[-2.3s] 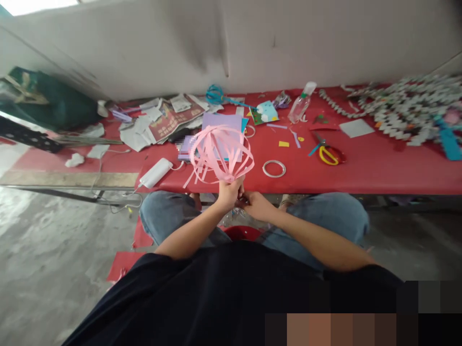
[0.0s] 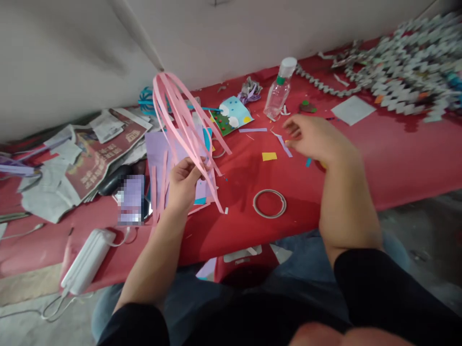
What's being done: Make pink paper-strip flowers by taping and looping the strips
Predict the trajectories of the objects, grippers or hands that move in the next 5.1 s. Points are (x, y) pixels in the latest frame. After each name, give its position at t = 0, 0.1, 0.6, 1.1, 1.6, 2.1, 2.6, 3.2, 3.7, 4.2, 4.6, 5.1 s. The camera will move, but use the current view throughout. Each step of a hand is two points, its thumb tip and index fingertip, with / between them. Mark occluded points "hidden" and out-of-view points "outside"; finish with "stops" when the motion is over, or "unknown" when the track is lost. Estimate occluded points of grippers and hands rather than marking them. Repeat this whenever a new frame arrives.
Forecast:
pink paper-strip flower with stem: (189, 139) (190, 141) (182, 150) (175, 146) (176, 150) (174, 154) (176, 155) (173, 155) (166, 154) (147, 161) (144, 164) (134, 176)
small yellow paper disc: (290, 145) (290, 145) (290, 145) (277, 145) (259, 145) (231, 181) (232, 185) (236, 180) (235, 178) (231, 178) (230, 182) (226, 179)
left hand: (204, 162)/(203, 161) (201, 162)/(201, 160) (189, 163)/(193, 157) (187, 154)/(191, 154) (186, 154)/(187, 155) (182, 152)/(182, 153) (185, 154)/(185, 154) (185, 154)/(188, 154) (182, 154)/(185, 154) (215, 174)/(202, 155) (228, 185)/(218, 171) (224, 181)/(218, 176)

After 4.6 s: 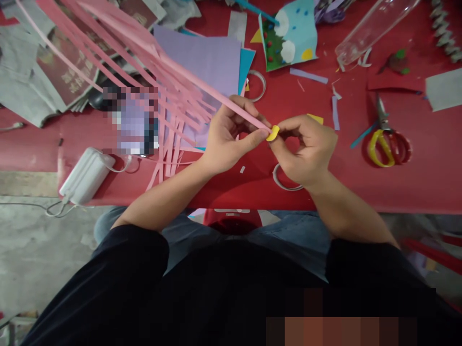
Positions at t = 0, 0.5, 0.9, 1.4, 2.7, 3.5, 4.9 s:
pink paper-strip flower with stem: (159, 60) (141, 76) (147, 72) (151, 71) (179, 75) (193, 78) (198, 82)
small yellow paper disc: (273, 134) (269, 127) (268, 127) (267, 128) (265, 134) (265, 139) (265, 138)
left hand: (271, 136)/(258, 113) (266, 129)/(255, 122) (265, 122)/(250, 118) (268, 124)/(251, 121) (265, 124)/(254, 125) (270, 127)/(256, 127) (265, 125)/(253, 125)
right hand: (269, 134)/(272, 137) (265, 136)/(276, 121) (261, 134)/(270, 132) stops

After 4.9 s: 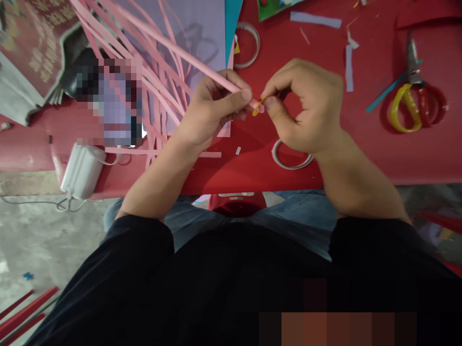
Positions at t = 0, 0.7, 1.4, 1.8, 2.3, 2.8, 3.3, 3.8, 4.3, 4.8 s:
pink paper-strip flower with stem: (162, 40) (164, 37) (163, 35) (161, 35) (165, 35) (170, 35) (167, 37) (165, 40) (156, 43) (143, 36)
small yellow paper disc: (257, 109) (256, 112) (252, 112) (256, 111) (256, 112) (253, 119) (257, 112) (258, 104) (261, 104) (258, 100)
left hand: (254, 91)/(242, 94) (258, 95)/(244, 94) (254, 100)/(243, 96) (250, 97)/(237, 95) (249, 93)/(239, 98) (247, 88)/(236, 97) (254, 88)/(244, 98) (247, 83)/(238, 90) (257, 84)/(249, 95) (258, 84)/(246, 91)
right hand: (263, 103)/(262, 104) (262, 105)/(259, 108) (256, 112)/(257, 108) (261, 108)/(261, 107) (258, 110)/(255, 101) (251, 118)/(254, 113) (258, 106)/(256, 108) (257, 103)/(258, 106) (255, 111)/(268, 101) (256, 111)/(257, 105)

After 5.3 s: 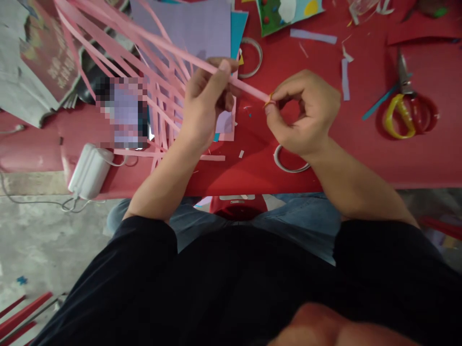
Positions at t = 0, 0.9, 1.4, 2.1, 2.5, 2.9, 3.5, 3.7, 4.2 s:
pink paper-strip flower with stem: (160, 46) (165, 45) (162, 46) (159, 42) (167, 48) (179, 54) (183, 53) (175, 49) (180, 47)
small yellow paper disc: (269, 101) (264, 100) (266, 96) (263, 93) (266, 93) (263, 95) (261, 97) stops
left hand: (232, 56)/(238, 69) (246, 74)/(248, 82) (187, 32)/(213, 69) (175, 24)/(207, 63) (196, 39)/(215, 69) (235, 63)/(241, 84) (242, 66)/(245, 84) (240, 64)/(243, 83) (247, 71)/(247, 85)

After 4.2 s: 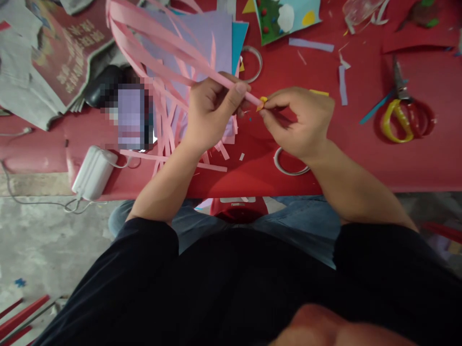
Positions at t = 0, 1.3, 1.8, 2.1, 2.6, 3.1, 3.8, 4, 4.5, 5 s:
pink paper-strip flower with stem: (184, 56) (173, 46) outside outside outside (185, 44) (182, 31) (180, 34) (183, 38) (189, 42)
small yellow paper disc: (261, 104) hidden (292, 63) (283, 75) (262, 98) (262, 107) (263, 110) stops
left hand: (248, 78)/(248, 91) (257, 100)/(253, 97) (229, 99)/(219, 73) (208, 83)/(234, 73) (239, 87)/(235, 77) (250, 93)/(240, 98) (253, 99)/(243, 97) (254, 101)/(244, 101) (257, 105)/(251, 105) (259, 113)/(254, 103)
right hand: (261, 110)/(262, 110) (261, 112)/(258, 114) (291, 86)/(293, 77) (282, 92)/(286, 88) (262, 107)/(266, 106) (260, 115)/(263, 111) (260, 115)/(265, 114) (257, 117)/(265, 114) (254, 118)/(266, 116) (254, 121)/(268, 113)

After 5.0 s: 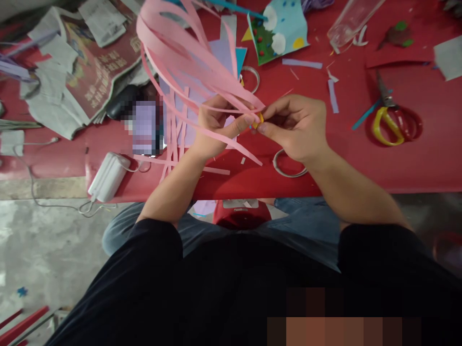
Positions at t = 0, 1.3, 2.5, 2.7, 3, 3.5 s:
pink paper-strip flower with stem: (199, 67) (219, 46) (210, 59) (207, 60) (218, 61) (222, 71)
small yellow paper disc: (258, 120) (257, 109) (249, 108) (252, 103) (247, 107) (248, 105)
left hand: (256, 120)/(252, 112) (242, 120)/(244, 116) (241, 120)/(247, 112) (241, 116)/(245, 112) (240, 120)/(243, 112) (238, 116)/(241, 108)
right hand: (252, 127)/(264, 120) (260, 125)/(256, 131) (253, 126)/(256, 130) (258, 122)/(254, 131) (259, 125)/(254, 129) (257, 119)/(259, 126)

